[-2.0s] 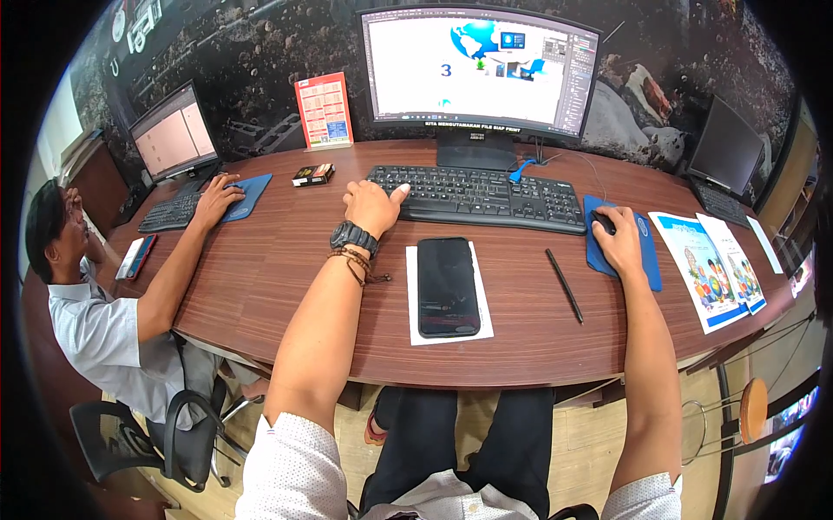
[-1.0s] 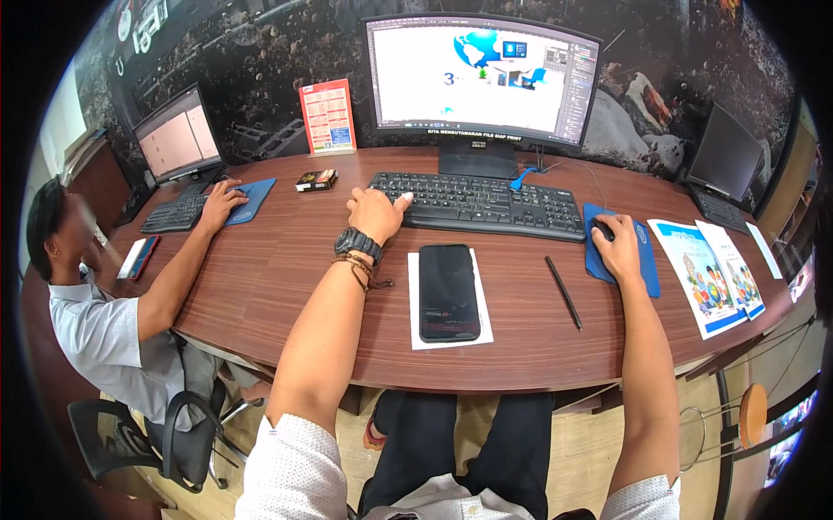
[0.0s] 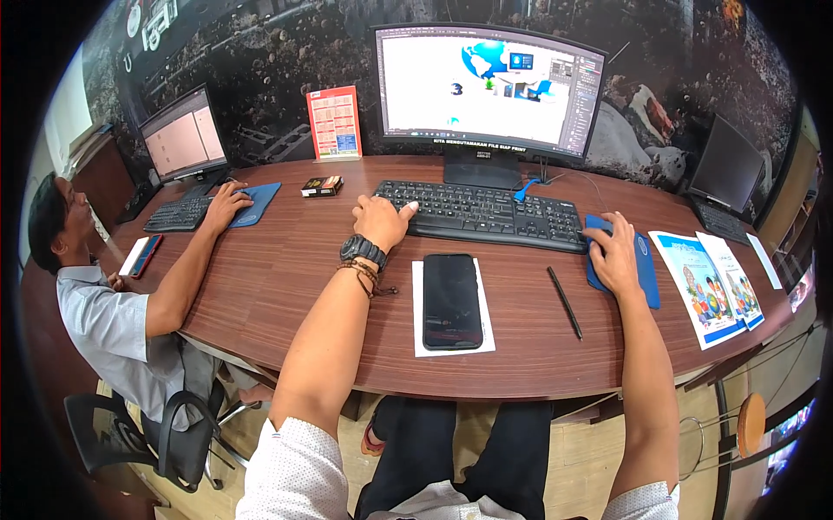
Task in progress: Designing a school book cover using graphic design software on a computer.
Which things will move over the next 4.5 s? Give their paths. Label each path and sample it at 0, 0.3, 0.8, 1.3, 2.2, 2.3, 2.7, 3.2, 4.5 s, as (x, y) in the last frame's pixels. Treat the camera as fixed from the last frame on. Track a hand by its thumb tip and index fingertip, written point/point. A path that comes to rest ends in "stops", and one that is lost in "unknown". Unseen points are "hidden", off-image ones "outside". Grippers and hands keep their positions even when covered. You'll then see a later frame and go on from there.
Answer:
left hand: (415, 208)/(377, 209) (424, 212)/(406, 206) (430, 214)/(411, 202) (426, 211)/(399, 196) (426, 212)/(400, 196) unknown

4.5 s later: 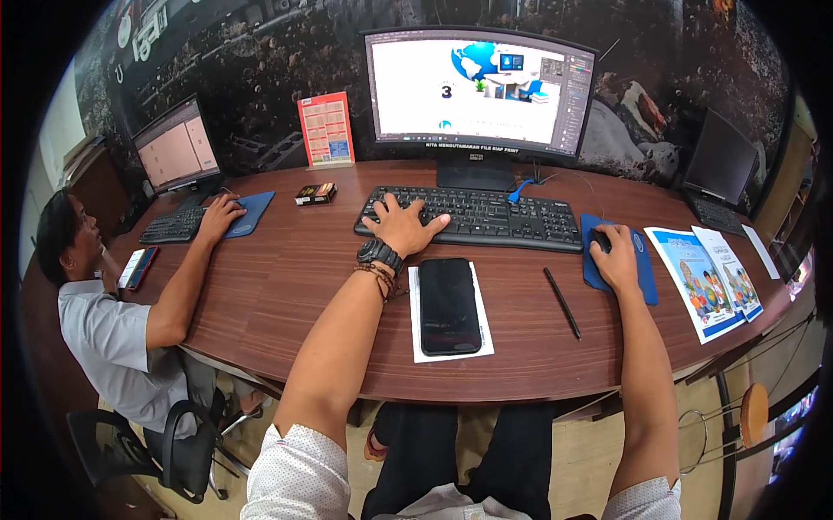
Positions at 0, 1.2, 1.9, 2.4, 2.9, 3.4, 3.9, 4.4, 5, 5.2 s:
left hand: (445, 219)/(416, 205) (412, 211)/(378, 219) (411, 212)/(376, 219) (422, 221)/(412, 215) (426, 223)/(394, 202) (426, 224)/(394, 204) (425, 223)/(393, 204) (388, 220)/(389, 203) (388, 218)/(392, 203) (407, 215)/(409, 201)
right hand: (595, 245)/(599, 229) (597, 244)/(600, 230) (590, 246)/(586, 232) (549, 241)/(540, 230) (529, 244)/(521, 233) (530, 244)/(523, 232) (538, 239)/(531, 225) (598, 237)/(602, 228) stops

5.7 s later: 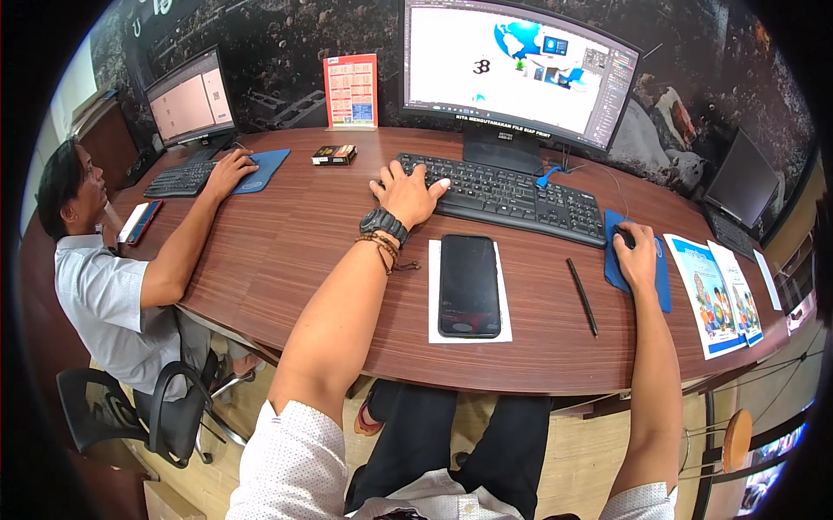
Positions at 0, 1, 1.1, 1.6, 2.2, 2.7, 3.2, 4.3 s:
left hand: (446, 182)/(421, 170) (457, 186)/(434, 165) (458, 186)/(434, 161) (451, 195)/(415, 167) (457, 200)/(437, 191) stops
right hand: (619, 236)/(623, 227) (615, 237)/(621, 227) (616, 237)/(622, 227) (531, 216)/(532, 200) (615, 237)/(621, 225) stops

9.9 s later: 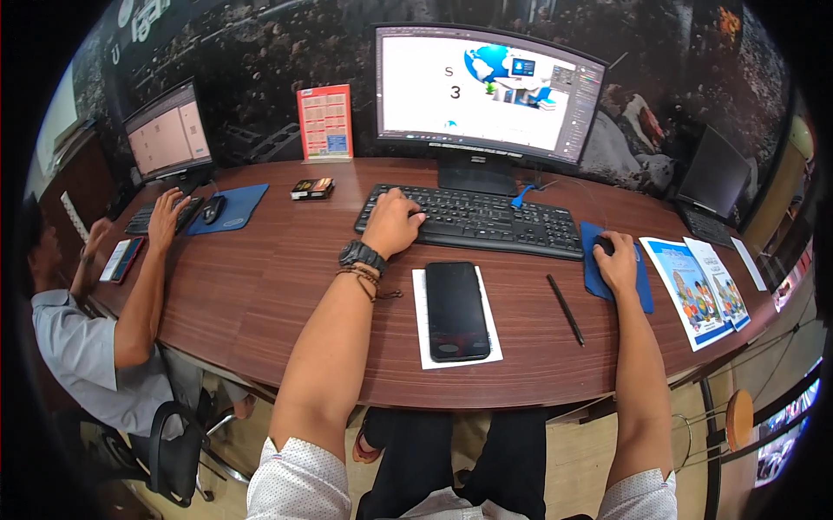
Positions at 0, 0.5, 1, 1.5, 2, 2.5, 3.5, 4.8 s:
left hand: (422, 217)/(417, 210) (454, 232)/(449, 223) (482, 232)/(460, 211) (454, 228)/(434, 222) (436, 222)/(417, 210) (431, 219)/(411, 209) stops

